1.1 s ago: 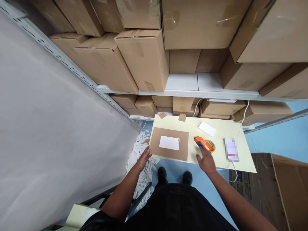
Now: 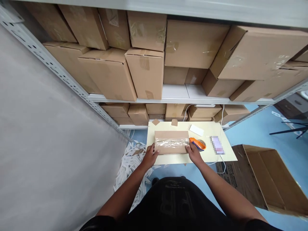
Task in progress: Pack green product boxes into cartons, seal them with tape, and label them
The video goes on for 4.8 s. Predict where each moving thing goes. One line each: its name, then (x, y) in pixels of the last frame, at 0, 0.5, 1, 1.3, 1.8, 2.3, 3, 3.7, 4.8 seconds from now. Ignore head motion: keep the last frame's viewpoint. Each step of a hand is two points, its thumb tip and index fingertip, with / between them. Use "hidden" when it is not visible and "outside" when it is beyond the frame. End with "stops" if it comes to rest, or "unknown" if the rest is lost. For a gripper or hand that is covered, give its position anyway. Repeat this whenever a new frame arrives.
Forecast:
orange and blue tape dispenser: (197, 144) (197, 143) (199, 121) (186, 85) stops
left hand: (158, 150)/(156, 142) (155, 145)/(154, 142) unknown
right hand: (187, 145)/(186, 142) (194, 147)/(194, 144) (201, 128)/(200, 128) (190, 93)/(192, 91) (200, 120)/(200, 118) (198, 135)/(201, 129) (197, 135)/(198, 129) (198, 148)/(196, 148) (199, 132)/(201, 130)

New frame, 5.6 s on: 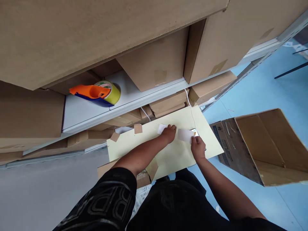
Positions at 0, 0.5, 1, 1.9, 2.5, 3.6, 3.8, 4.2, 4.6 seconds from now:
white adhesive label: (186, 135) (184, 146) (122, 177) outside (79, 229) (93, 197) (100, 194) (103, 210) (124, 181)
left hand: (173, 135)/(177, 128) (173, 131)/(175, 137) (106, 201)/(114, 197) outside outside (82, 230)/outside (81, 226)/(83, 227) (70, 228)/(91, 216) (104, 193)/(109, 197)
right hand: (193, 136)/(195, 143) (194, 145)/(197, 151) (105, 189)/(114, 177) outside/(83, 223) outside (85, 208)/(97, 201) (92, 209)/(104, 200) (107, 217)/(108, 213) (127, 176)/(129, 176)

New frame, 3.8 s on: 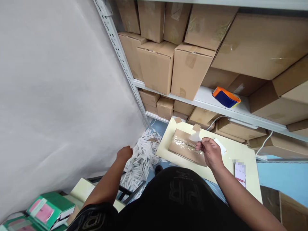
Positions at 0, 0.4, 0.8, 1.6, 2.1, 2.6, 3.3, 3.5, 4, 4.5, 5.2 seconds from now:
flat brown cardboard carton: (188, 148) (188, 148) (188, 148) (188, 146) (192, 145) (243, 171) outside outside outside outside hidden
white adhesive label: (195, 137) (188, 147) (191, 145) (188, 144) (192, 145) (244, 170) outside outside outside outside hidden
left hand: (134, 148)/(133, 149) (179, 139)/(178, 144) (183, 140)/(181, 145) (176, 136)/(173, 132) (180, 136)/(181, 133) (230, 157)/(227, 150) outside outside outside outside (210, 177)/(207, 176)
right hand: (202, 139)/(201, 142) (203, 150)/(202, 149) (201, 143)/(200, 145) (205, 146)/(208, 144) (215, 152)/(210, 149) (290, 201)/(273, 186) outside outside outside outside (256, 182)/(250, 180)

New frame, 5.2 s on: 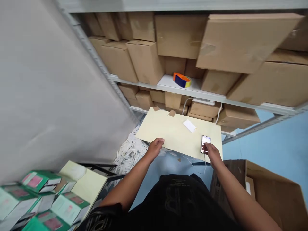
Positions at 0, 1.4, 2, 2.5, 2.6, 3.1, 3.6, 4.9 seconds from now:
green product box: (48, 223) (48, 223) outside outside outside (69, 190) (137, 150) (161, 124)
left hand: (164, 140)/(165, 142) outside (66, 229)/outside outside outside outside/(58, 216) (132, 172)/(125, 154) (157, 127)/(160, 118)
right hand: (205, 143)/(204, 145) (105, 178)/(110, 175) (89, 186)/(96, 184) outside/(40, 229) outside (59, 197)/(69, 190) (138, 144)/(137, 145) (162, 132)/(168, 124)

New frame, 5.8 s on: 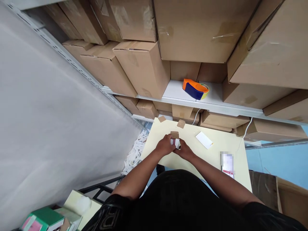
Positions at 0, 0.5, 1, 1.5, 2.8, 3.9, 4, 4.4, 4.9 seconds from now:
green product box: (176, 143) (173, 145) (175, 144) (177, 143) (159, 140) stops
pink bottle: hidden (174, 146) (174, 143) (173, 138) (172, 143) (170, 145) (171, 144) (170, 143) (179, 147)
left hand: (173, 145)/(172, 138) (172, 149)/(172, 145) (175, 150)/(172, 143) (175, 143)/(169, 135) (160, 146)/(170, 145) (159, 145)/(174, 150) (160, 145)/(173, 148) (160, 146)/(170, 146) (171, 150)/(174, 146)
right hand: (174, 150)/(176, 140) (177, 149)/(175, 141) (173, 154)/(177, 140) (172, 150)/(175, 141) (169, 141)/(176, 129) (174, 138)/(172, 133) (173, 137)/(174, 133) (173, 136)/(176, 129) (184, 134)/(185, 131)

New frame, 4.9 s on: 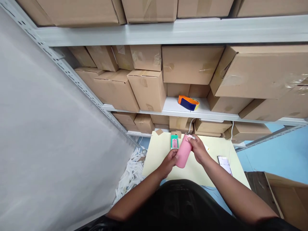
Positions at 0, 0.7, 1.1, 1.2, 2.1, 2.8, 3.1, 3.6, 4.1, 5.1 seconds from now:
green product box: (174, 142) (175, 143) (180, 141) (180, 140) (183, 145) (189, 146) (189, 146) (187, 147) (187, 147) (186, 152)
pink bottle: (185, 151) (206, 165) (204, 157) (202, 154) (189, 151) (184, 153) (185, 152) hidden hidden hidden
left hand: (178, 154)/(179, 152) (173, 132)/(170, 136) (173, 136)/(172, 138) (173, 139)/(172, 140) (179, 156)/(178, 158) (180, 155)/(179, 157) (181, 154)/(181, 158) (183, 156)/(183, 146) (185, 159)/(187, 154) (186, 166)/(180, 153)
right hand: (188, 137)/(188, 136) (209, 158)/(211, 156) (208, 149)/(209, 147) (207, 147)/(208, 145) (188, 154)/(193, 146) (183, 158)/(185, 146) (185, 156)/(188, 149) (187, 156)/(188, 148) (187, 159)/(188, 148) (188, 165)/(186, 156)

